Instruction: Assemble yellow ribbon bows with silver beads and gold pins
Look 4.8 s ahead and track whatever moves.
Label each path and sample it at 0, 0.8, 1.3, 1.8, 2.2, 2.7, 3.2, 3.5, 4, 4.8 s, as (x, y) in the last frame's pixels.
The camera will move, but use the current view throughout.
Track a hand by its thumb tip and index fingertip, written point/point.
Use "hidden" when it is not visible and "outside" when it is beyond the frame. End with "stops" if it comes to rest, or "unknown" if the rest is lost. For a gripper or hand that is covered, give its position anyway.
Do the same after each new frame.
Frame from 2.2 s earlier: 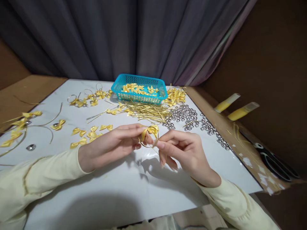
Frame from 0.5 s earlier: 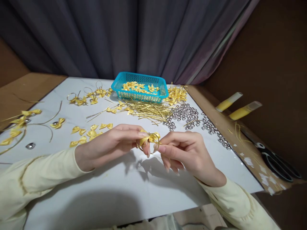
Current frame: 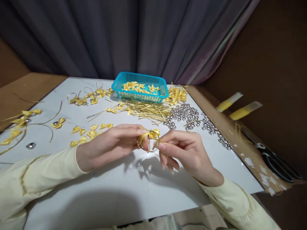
yellow ribbon bow with silver bead and gold loop: (150, 136) (150, 139) (151, 140) (151, 142) (153, 143) (151, 140) (148, 126) (148, 124) (147, 141) (147, 144)
left hand: (145, 133)/(146, 142) (148, 135)/(147, 147) (149, 136)/(150, 150) (151, 138)/(150, 152) (152, 142)/(152, 156) (151, 139)/(151, 153) (147, 126)/(146, 133) (147, 122)/(145, 132) (150, 143)/(146, 151) (150, 144)/(146, 153)
right hand: (158, 144)/(159, 151) (158, 148)/(160, 154) (161, 150)/(164, 155) (162, 151)/(166, 156) (158, 148)/(161, 155) (155, 145)/(155, 147) (171, 121)/(168, 116) (174, 125)/(173, 125) (152, 139)/(157, 150) (151, 146)/(158, 158)

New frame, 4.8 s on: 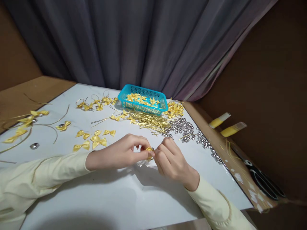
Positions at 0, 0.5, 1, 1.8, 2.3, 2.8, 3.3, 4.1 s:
yellow ribbon bow with silver bead and gold loop: (150, 152) (149, 149) (148, 144) (148, 149) (148, 149) (148, 145) (148, 144) (151, 145)
left hand: (153, 152)/(148, 161) (152, 148)/(147, 154) (151, 140)/(145, 148) (151, 146)/(146, 154) (150, 145)/(145, 153) (149, 141)/(147, 145) (149, 141)/(149, 143) (150, 143)/(154, 145)
right hand: (153, 154)/(159, 166) (176, 148)/(175, 161) (183, 144)/(183, 159) (161, 155)/(157, 164) (162, 151)/(158, 160) (163, 152)/(160, 160) (158, 149)/(154, 148) (157, 152)/(151, 155)

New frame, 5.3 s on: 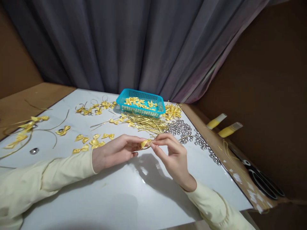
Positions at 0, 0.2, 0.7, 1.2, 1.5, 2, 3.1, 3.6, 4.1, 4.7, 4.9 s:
yellow ribbon bow with silver bead and gold loop: (146, 144) (146, 143) (143, 144) (144, 145) (146, 145) (148, 157) (146, 164) (146, 163) (147, 162) stops
thin needle with thread: hidden hidden hidden hidden (156, 138) hidden (165, 148) (163, 141) (161, 149) (158, 159) hidden
left hand: (147, 143)/(147, 142) (146, 142)/(146, 142) (143, 142)/(143, 142) (144, 144)/(145, 147) (146, 145)/(144, 151) (147, 157)/(143, 163) (149, 164)/(142, 169) (149, 163)/(142, 168) (150, 162)/(143, 168) (150, 161)/(144, 166) (150, 160)/(144, 165)
right hand: (153, 145)/(152, 147) (153, 144)/(152, 147) (150, 147)/(146, 147) (152, 145)/(148, 147) (160, 139)/(157, 142) (150, 147)/(145, 150) (165, 144)/(170, 151) (165, 140)/(166, 145) (165, 149)/(167, 143) (162, 155)/(165, 153) (178, 152)/(175, 151)

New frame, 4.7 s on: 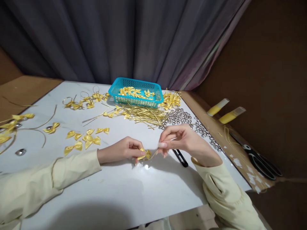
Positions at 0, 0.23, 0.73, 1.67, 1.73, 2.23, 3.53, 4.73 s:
yellow ribbon bow with silver bead and gold loop: (145, 155) (146, 154) (147, 151) (151, 152) (150, 152) (151, 150) (151, 148) (153, 145)
thin needle with thread: (155, 152) hidden hidden (153, 164) (152, 164) (152, 159) (150, 155) (150, 154)
left hand: (148, 154)/(143, 159) (148, 153)/(142, 158) (148, 150)/(144, 157) (150, 152)/(147, 161) (150, 151)/(148, 160) (149, 150)/(148, 159) (149, 149)/(149, 156) (147, 150)/(148, 158)
right hand: (160, 147)/(163, 145) (178, 144)/(174, 143) (183, 139)/(175, 147) (155, 165)/(155, 167) (154, 163)/(153, 167) (157, 161)/(151, 168) (155, 160)/(150, 170) (154, 161)/(148, 168)

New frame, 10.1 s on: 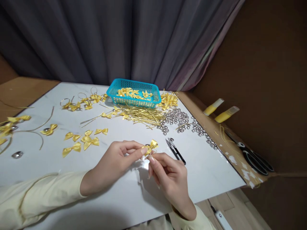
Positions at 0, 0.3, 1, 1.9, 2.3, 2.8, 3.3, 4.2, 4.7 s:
left hand: (148, 149)/(148, 158) (147, 147)/(148, 156) (147, 149)/(146, 158) (146, 150)/(147, 160) (142, 147)/(144, 158) (143, 149)/(144, 160) stops
right hand: (152, 158)/(147, 164) (151, 159)/(147, 165) (153, 161)/(147, 164) (150, 154)/(150, 166) (146, 152)/(145, 165) (155, 156)/(149, 166) (160, 158)/(151, 166) (158, 157)/(153, 169) (156, 156)/(154, 170)

